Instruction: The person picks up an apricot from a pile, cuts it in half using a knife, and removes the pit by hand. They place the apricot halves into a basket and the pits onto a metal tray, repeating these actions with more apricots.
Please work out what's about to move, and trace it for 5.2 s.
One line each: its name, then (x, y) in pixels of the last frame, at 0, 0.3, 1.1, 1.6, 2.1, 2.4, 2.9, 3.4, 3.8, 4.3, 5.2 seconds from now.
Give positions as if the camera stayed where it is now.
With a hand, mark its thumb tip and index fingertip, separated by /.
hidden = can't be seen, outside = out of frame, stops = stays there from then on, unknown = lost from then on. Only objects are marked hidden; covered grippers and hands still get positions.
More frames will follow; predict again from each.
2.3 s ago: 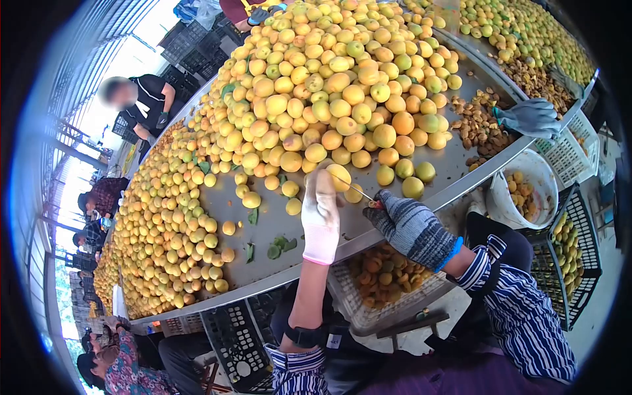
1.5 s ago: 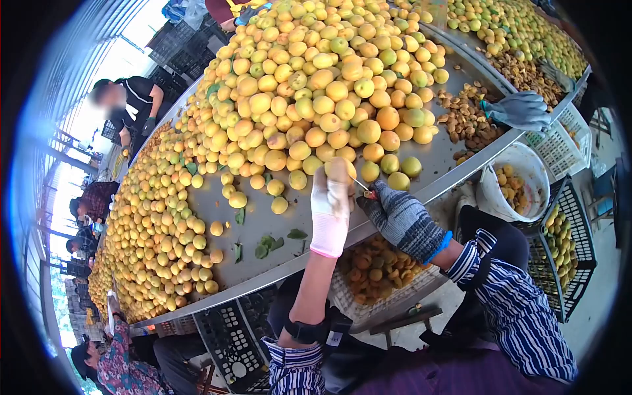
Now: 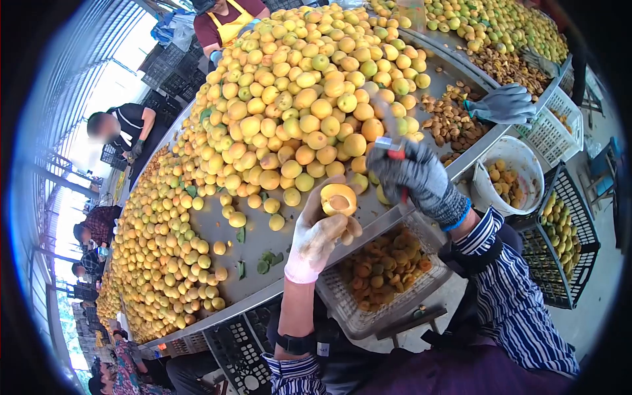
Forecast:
curved knife with red handle: (395, 150) (443, 110) (418, 124) (396, 150) (406, 152) (414, 181) (484, 112) (462, 118) (387, 177) (375, 199) (371, 207)
yellow-orange apricot: (339, 200) (380, 217) (396, 235) (413, 240) (377, 204) (398, 215) hidden hidden hidden hidden hidden
yellow apricot: (331, 203) (331, 203) (331, 203) (331, 203) (331, 203) (331, 203) (331, 203) (331, 203) (329, 195) (322, 192) (324, 192)
brown apricot pit: (339, 202) (381, 214) (395, 231) hidden hidden hidden hidden hidden hidden hidden hidden
left hand: (341, 218)/(339, 180) (370, 218)/(388, 198) (386, 219)/(408, 232) (412, 226)/(424, 231) (373, 195)/(383, 194) (400, 208)/(403, 205) (409, 278)/(401, 257) (339, 216)/(333, 195) (329, 202)/(322, 186) (317, 196)/(317, 175) (317, 191)/(321, 179)
right hand: (379, 171)/(373, 165) (410, 108)/(385, 107) (380, 156)/(361, 141) (387, 148)/(373, 160) (384, 166)/(389, 165) (404, 205)/(400, 195) (466, 107)/(462, 116) (449, 114)/(444, 121) (386, 184)/(384, 191) (373, 212)/(373, 206) (369, 220)/(373, 214)

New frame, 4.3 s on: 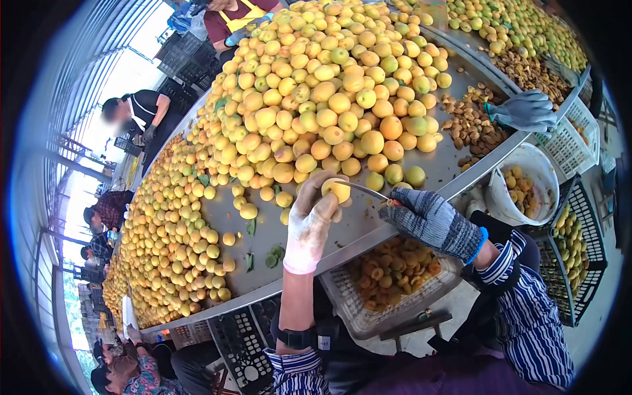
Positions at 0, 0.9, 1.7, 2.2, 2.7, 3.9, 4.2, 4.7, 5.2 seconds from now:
curved knife with red handle: (390, 201) (386, 209) (379, 207) (390, 195) (386, 193) (383, 187) (403, 181) (419, 218) (477, 132)
yellow apricot: (336, 191) (339, 190) (355, 185) (375, 186) (373, 179) (365, 184) (347, 196) (324, 190) (411, 216)
brown apricot pit: hidden hidden hidden hidden hidden hidden hidden (324, 189) (410, 215)
left hand: (330, 195)/(332, 173) (331, 189)/(336, 177) (338, 173)/(363, 184) (371, 182)/(372, 183) (361, 176)/(367, 176) (354, 183)/(359, 174) (335, 190)/(357, 171) (302, 190)/(327, 172) (388, 186)/(423, 212)
right hand: (388, 216)/(388, 208) (382, 223)/(387, 216) (376, 219)/(386, 212) (389, 209)/(390, 174) (385, 204)/(386, 169) (384, 195)/(376, 191) (413, 172)/(398, 181) (410, 240)/(398, 222) (449, 124)/(420, 120)

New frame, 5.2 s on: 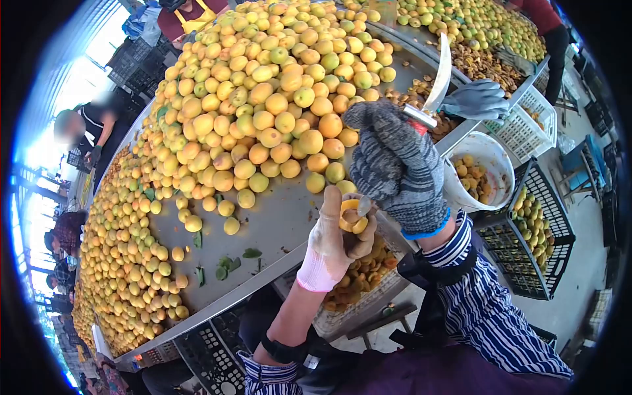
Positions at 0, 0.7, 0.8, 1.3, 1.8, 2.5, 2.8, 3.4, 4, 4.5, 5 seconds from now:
curved knife with red handle: (418, 120) (369, 188) (386, 164) (386, 136) (333, 208) (458, 103) (380, 139) (341, 194) (319, 207) (336, 170) (333, 168)
yellow apricot: (353, 216) (359, 221) (359, 221) (354, 226) (322, 214) hidden hidden hidden hidden hidden hidden
yellow-green apricot: (315, 183) (315, 183) (315, 183) (315, 183) (315, 183) (315, 183) (316, 181) (279, 183) (268, 201) (315, 193) (281, 193)
left hand: (324, 186)/(366, 210) (338, 198)/(358, 201) (337, 195)/(362, 201) (359, 211)/(354, 211) (305, 187)/(321, 194) (357, 232)/(350, 228) (326, 189)/(306, 175) (276, 197)/(277, 161) (281, 208)/(262, 182) (311, 202)/(302, 181) (273, 199)/(279, 175)
right hand: (384, 114)/(353, 113) (327, 190)/(322, 165) (342, 178)/(330, 155) (370, 126)/(363, 140) (327, 223)/(324, 196) (431, 100)/(434, 92) (368, 143)/(370, 148) (337, 208)/(339, 200) (317, 222)/(320, 213) (327, 176)/(322, 184) (324, 184)/(318, 175)

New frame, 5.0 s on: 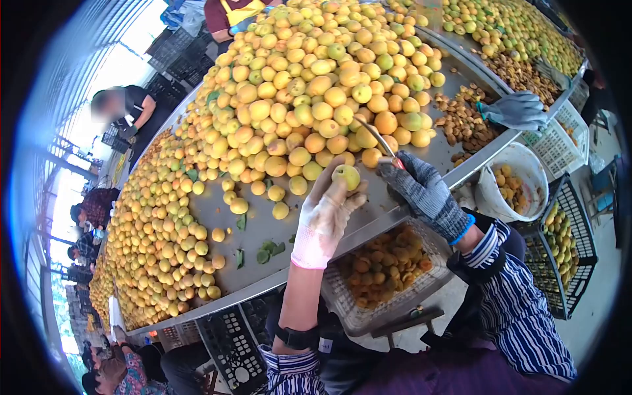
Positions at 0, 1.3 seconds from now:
curved knife with red handle: (395, 160) (381, 196)
right hand: (387, 174)/(380, 166) (377, 207)/(385, 205)

